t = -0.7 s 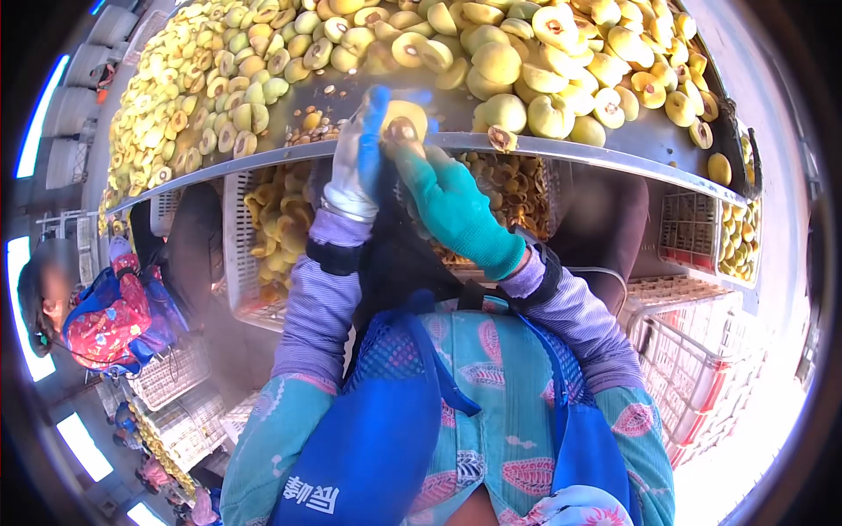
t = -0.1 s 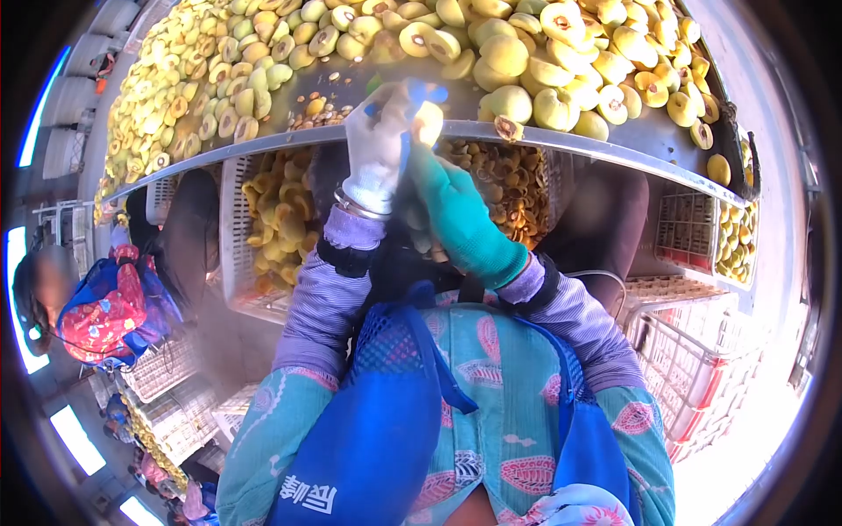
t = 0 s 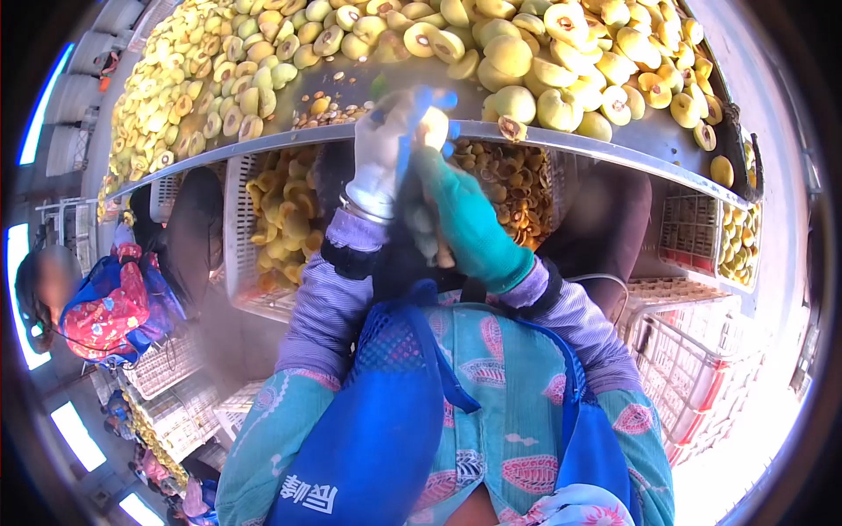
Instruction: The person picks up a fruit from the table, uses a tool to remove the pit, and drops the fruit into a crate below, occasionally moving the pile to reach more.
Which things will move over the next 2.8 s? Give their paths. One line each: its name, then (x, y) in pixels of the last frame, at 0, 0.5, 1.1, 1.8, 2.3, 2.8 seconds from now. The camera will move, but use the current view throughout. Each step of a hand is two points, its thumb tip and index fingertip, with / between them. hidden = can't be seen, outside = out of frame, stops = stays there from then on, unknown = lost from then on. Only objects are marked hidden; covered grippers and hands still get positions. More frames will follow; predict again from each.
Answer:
yellow peach half: (433, 128) (327, 160) hidden hidden hidden hidden
wooden-handled pitting knife: (442, 247) (463, 221) (479, 201) (447, 136) (451, 147) (457, 151)
yellow peach half: hidden hidden (361, 63) (431, 114) (449, 119) (449, 130)
left hand: (420, 88)/(441, 97) (309, 127)/(344, 127) (367, 76)/(355, 46) (407, 93)/(428, 89) (437, 91)/(452, 97) (434, 133)/(430, 101)
right hand: (430, 149)/(407, 196) (463, 169)/(457, 218) (468, 163)/(465, 193) (436, 144)/(430, 173) (438, 152)/(426, 172) (448, 153)/(441, 182)

